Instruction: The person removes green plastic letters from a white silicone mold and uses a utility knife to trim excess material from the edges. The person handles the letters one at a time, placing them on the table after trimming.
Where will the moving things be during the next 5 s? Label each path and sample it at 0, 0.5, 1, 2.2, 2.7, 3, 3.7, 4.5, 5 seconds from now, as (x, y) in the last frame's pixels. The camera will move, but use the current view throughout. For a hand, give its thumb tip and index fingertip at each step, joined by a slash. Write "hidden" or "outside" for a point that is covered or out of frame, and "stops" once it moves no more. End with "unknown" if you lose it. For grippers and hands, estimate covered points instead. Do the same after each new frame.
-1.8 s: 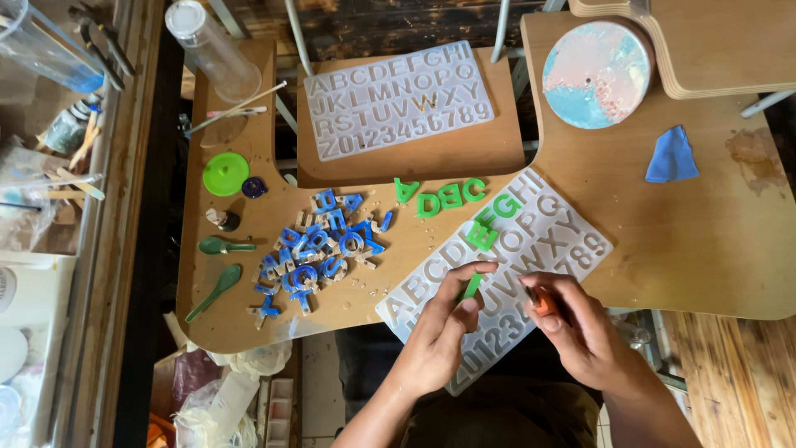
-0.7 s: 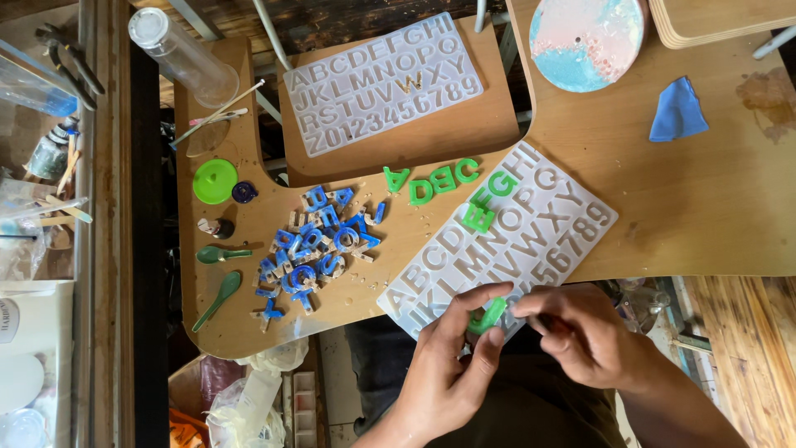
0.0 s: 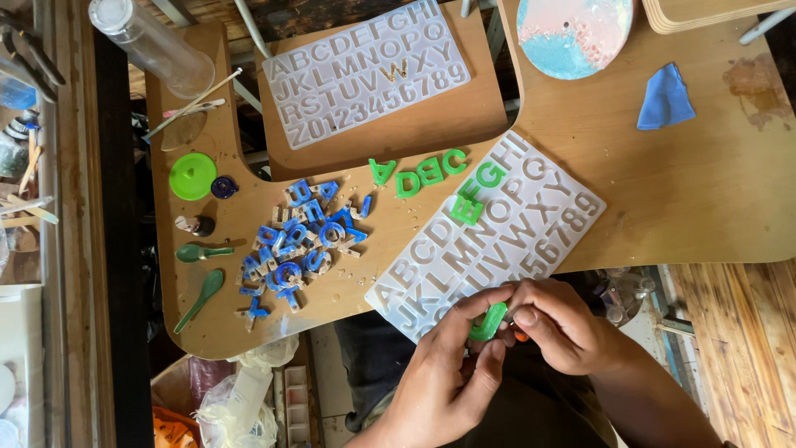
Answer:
green letter J: (491, 322) (492, 327) (495, 320) (505, 330) (506, 331) (503, 329) (494, 319) (488, 309) (529, 308)
orange utility knife: (521, 331) (526, 331) (533, 313) (548, 321) (548, 322) (533, 332) (532, 322) (521, 327) (534, 327)
left hand: (502, 348)/(506, 292) (504, 346)/(505, 297) (506, 346)/(498, 282) (477, 335)/(501, 322) (476, 334)/(498, 329) (484, 345)/(498, 330) (490, 332)/(481, 330) (479, 322)/(474, 318) (464, 244)/(449, 203)
right hand: (520, 316)/(516, 330) (527, 315)/(517, 325) (499, 321)/(498, 313) (514, 326)/(518, 327) (514, 324)/(515, 327) (511, 320)/(508, 322) (501, 318)/(504, 320) (503, 301)/(496, 297) (556, 291)/(539, 290)

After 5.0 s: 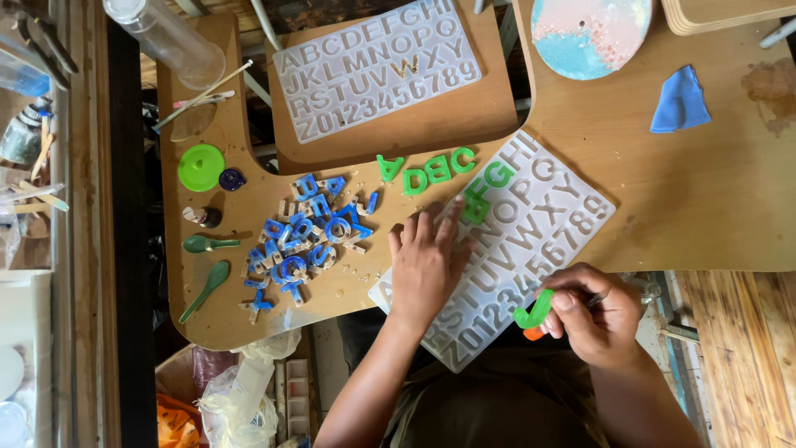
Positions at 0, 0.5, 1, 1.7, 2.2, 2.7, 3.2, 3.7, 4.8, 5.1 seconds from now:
green letter J: (535, 311) (542, 306) (554, 305) (517, 279) (494, 290) (482, 299) (475, 303) (486, 298) (486, 297) (489, 303)
orange utility knife: (539, 330) (547, 325) (558, 326) (546, 309) (538, 320) (547, 324) (543, 328) (550, 315) (538, 303) (529, 331)
left hand: (470, 244)/(457, 202) (474, 245)/(444, 210) (464, 200)/(458, 198) (507, 291)/(508, 277) (484, 304)/(484, 285) (475, 309)/(460, 280) (481, 307)/(470, 284) (473, 306)/(476, 281) (480, 306)/(473, 296) (485, 314)/(482, 285)
right hand: (562, 295)/(545, 294) (566, 288)/(549, 291) (579, 288)/(561, 290) (539, 269)/(528, 269) (517, 305)/(509, 284) (496, 327)/(499, 307) (496, 326)/(493, 313) (509, 312)/(501, 300) (498, 308)/(495, 294) (506, 307)/(501, 294)

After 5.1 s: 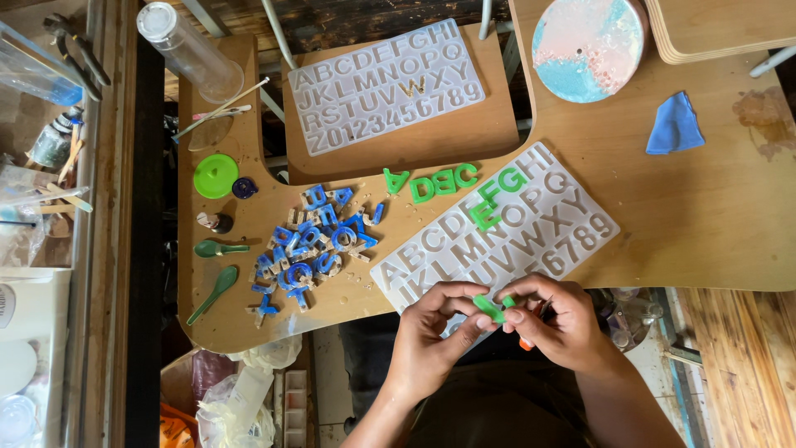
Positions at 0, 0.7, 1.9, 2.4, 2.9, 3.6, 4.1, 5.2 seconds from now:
green letter J: (491, 309) (494, 306) (468, 307) (475, 296) (480, 290) (488, 312) (486, 314) (416, 200)
orange utility knife: (530, 337) (549, 315) (527, 311) (526, 307) (522, 303) (520, 325) (522, 330) hidden
left hand: (487, 318)/(484, 291) (490, 324)/(478, 306) (484, 316)/(473, 307) (470, 302)/(477, 266) (474, 294)/(478, 277) (484, 311)/(487, 296) (477, 309)/(488, 293) (410, 215)/(407, 209)
right hand: (507, 313)/(502, 301) (509, 321)/(500, 285) (513, 311)/(525, 286) (490, 313)/(481, 285) (493, 305)/(498, 283) (491, 293)/(485, 289) (507, 298)/(504, 316) (522, 210)/(531, 202)

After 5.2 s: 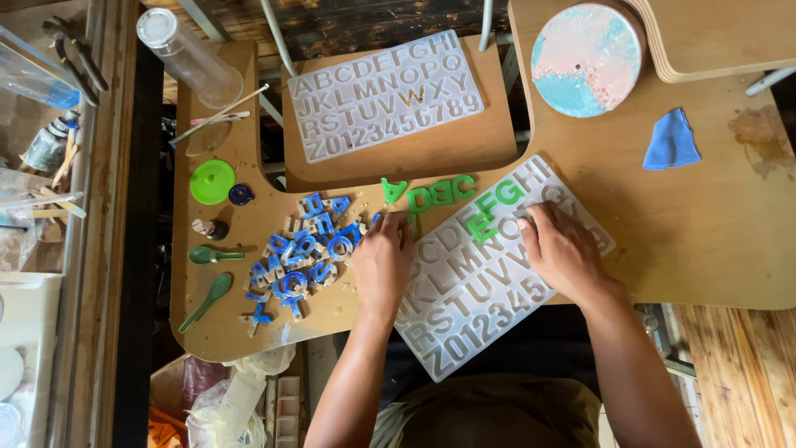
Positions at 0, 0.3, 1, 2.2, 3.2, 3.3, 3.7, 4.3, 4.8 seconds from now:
green letter J: (413, 212) (409, 221) (407, 232) stops
green letter E: (481, 228) (481, 228) (469, 267) (447, 308) (465, 351) (465, 349) (462, 308) (470, 315) (492, 314)
orange utility knife: hidden hidden (576, 271) (547, 274) (505, 351) (505, 354) (521, 344) (528, 333) (545, 331)
left hand: (406, 227)/(404, 221) (405, 231)/(402, 223) (469, 279)/(471, 249) (423, 302)/(470, 285) (495, 369)/(486, 326) (492, 369)/(487, 323) (449, 323)/(480, 283) (452, 319)/(467, 276) (484, 350)/(484, 291)
right hand: (519, 224)/(528, 216) (517, 225)/(520, 205) (470, 289)/(470, 251) (555, 267)/(538, 256) (510, 371)/(496, 364) (506, 372)/(493, 366) (536, 348)/(489, 330) (487, 337)/(493, 313) (519, 323)/(513, 311)

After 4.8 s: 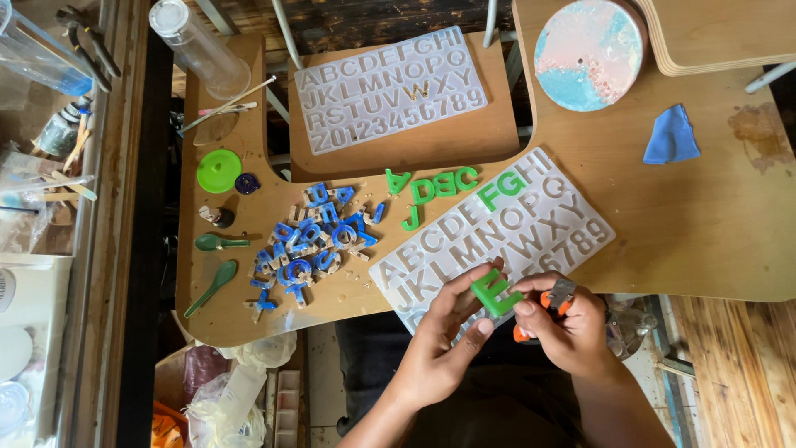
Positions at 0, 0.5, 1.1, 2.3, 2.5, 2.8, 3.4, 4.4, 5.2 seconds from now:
green letter E: (495, 294) (496, 306) (502, 318) (500, 315) (494, 315) (487, 317) (494, 321) (494, 314) (487, 315)
orange utility knife: (547, 309) (548, 313) (544, 317) (546, 316) (544, 318) (542, 339) (544, 320) (546, 323) (545, 338)
left hand: (488, 324)/(488, 269) (478, 314)/(487, 282) (483, 328)/(492, 313) (498, 353)/(492, 294) (489, 340)/(488, 298) (483, 336)/(488, 301) (492, 343)/(492, 305) (492, 347)/(478, 304) (487, 318)/(486, 301)
right hand: (522, 304)/(516, 293) (524, 312)/(517, 302) (526, 313)/(513, 311) (507, 341)/(509, 290) (498, 341)/(499, 291) (536, 321)/(528, 338) (521, 311)/(510, 300) (510, 335)/(507, 292) (495, 346)/(500, 313)

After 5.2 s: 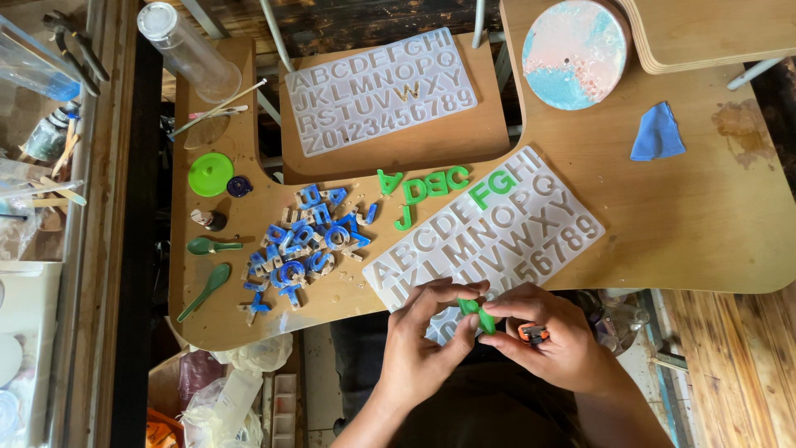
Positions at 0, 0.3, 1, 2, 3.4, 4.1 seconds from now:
green letter E: (476, 312) (482, 303) (427, 233) (509, 267) hidden hidden
orange utility knife: (534, 333) (532, 315) (529, 251) (548, 304) (585, 232) (585, 232)
left hand: (476, 316)/(475, 298) (469, 309)/(472, 298) (413, 235)/(418, 228) (505, 274)/(509, 244) (476, 208)/(468, 192) (473, 203)/(467, 198)
right hand: (486, 343)/(489, 310) (497, 313)/(488, 284) (526, 257)/(527, 242) (536, 274)/(524, 293) (487, 206)/(490, 194) (491, 209)/(498, 182)

